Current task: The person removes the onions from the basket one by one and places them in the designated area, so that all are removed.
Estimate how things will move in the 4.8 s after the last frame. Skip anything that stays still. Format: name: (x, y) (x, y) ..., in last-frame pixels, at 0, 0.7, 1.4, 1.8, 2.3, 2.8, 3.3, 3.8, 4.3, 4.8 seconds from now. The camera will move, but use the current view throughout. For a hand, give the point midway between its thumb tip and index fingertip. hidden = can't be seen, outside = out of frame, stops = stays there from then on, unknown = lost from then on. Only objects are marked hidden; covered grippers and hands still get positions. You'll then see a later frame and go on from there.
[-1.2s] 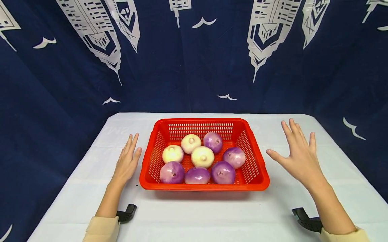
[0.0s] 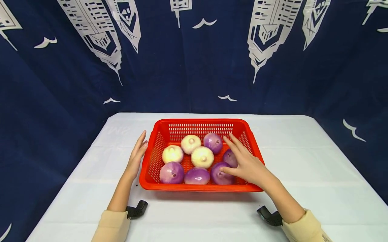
purple onion: (222, 173) (222, 173) (223, 173) (223, 172) (222, 169) (222, 168) (222, 166) (228, 150) (261, 131) (273, 135)
left hand: (150, 138) (158, 138) (160, 143) stops
right hand: (226, 153) (222, 165) (224, 173) (223, 170) (222, 166) (222, 165) (222, 163) (232, 147) (266, 129) (277, 133)

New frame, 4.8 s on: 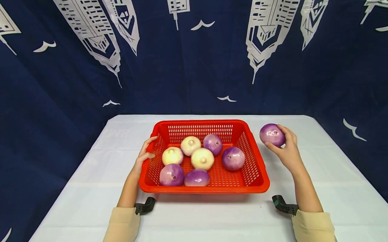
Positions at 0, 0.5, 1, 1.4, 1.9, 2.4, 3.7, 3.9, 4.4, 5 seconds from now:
purple onion: (272, 136) (264, 147) (264, 148) (267, 147) (271, 149) (263, 152) stops
right hand: (277, 134) (267, 145) (270, 144) (275, 143) (277, 140) (278, 133) (242, 146) (240, 148) (232, 151) (231, 160)

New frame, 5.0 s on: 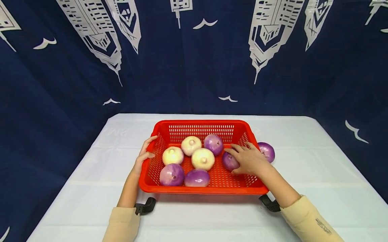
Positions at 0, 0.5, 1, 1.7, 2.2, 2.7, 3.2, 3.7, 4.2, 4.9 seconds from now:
purple onion: (232, 159) (229, 155) (233, 149) (267, 138) (289, 135) (290, 146) (290, 152) (286, 152) (284, 150) (283, 150)
right hand: (232, 161) (230, 155) (236, 149) (272, 138) (295, 134) (297, 143) (296, 149) (294, 149) (293, 149) (292, 142)

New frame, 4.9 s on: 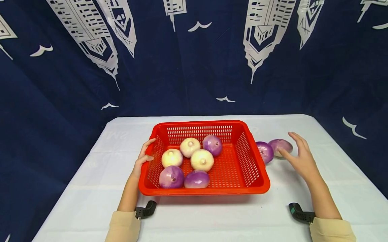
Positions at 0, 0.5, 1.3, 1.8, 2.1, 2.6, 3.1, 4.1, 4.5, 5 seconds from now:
purple onion: (197, 180) (197, 180) (197, 180) (197, 180) (197, 180) (197, 180) (199, 179) (203, 175) (207, 169) (217, 158)
right hand: (290, 140) (280, 136) (241, 152) (215, 161) (204, 166) (196, 173) (198, 178) (200, 175) (205, 169) (216, 160)

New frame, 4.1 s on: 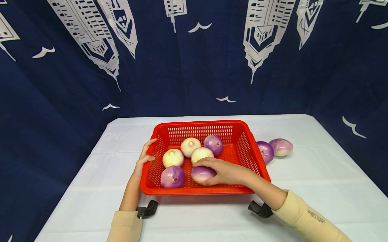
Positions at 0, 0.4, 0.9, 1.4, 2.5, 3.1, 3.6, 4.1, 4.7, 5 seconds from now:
purple onion: (204, 175) (208, 169) (218, 158) (237, 146) (288, 134) (303, 143) (303, 148) (303, 150) (305, 151) (306, 153)
right hand: (202, 175) (206, 168) (217, 160) (236, 149) (287, 132) (304, 138) (302, 143) (303, 145) (303, 143) (302, 139)

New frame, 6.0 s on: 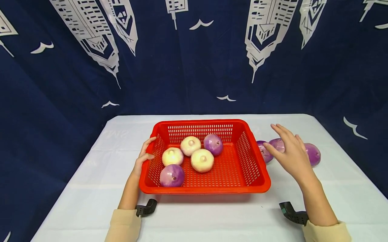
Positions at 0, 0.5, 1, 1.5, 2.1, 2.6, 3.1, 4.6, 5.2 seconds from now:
purple onion: (213, 145) (213, 145) (213, 145) (213, 145) (213, 145) (213, 143) (212, 145) (211, 129) (225, 123)
right hand: (273, 135) (253, 133) (233, 119) (215, 123) (212, 139) (213, 146) (212, 145) (212, 128) (226, 124)

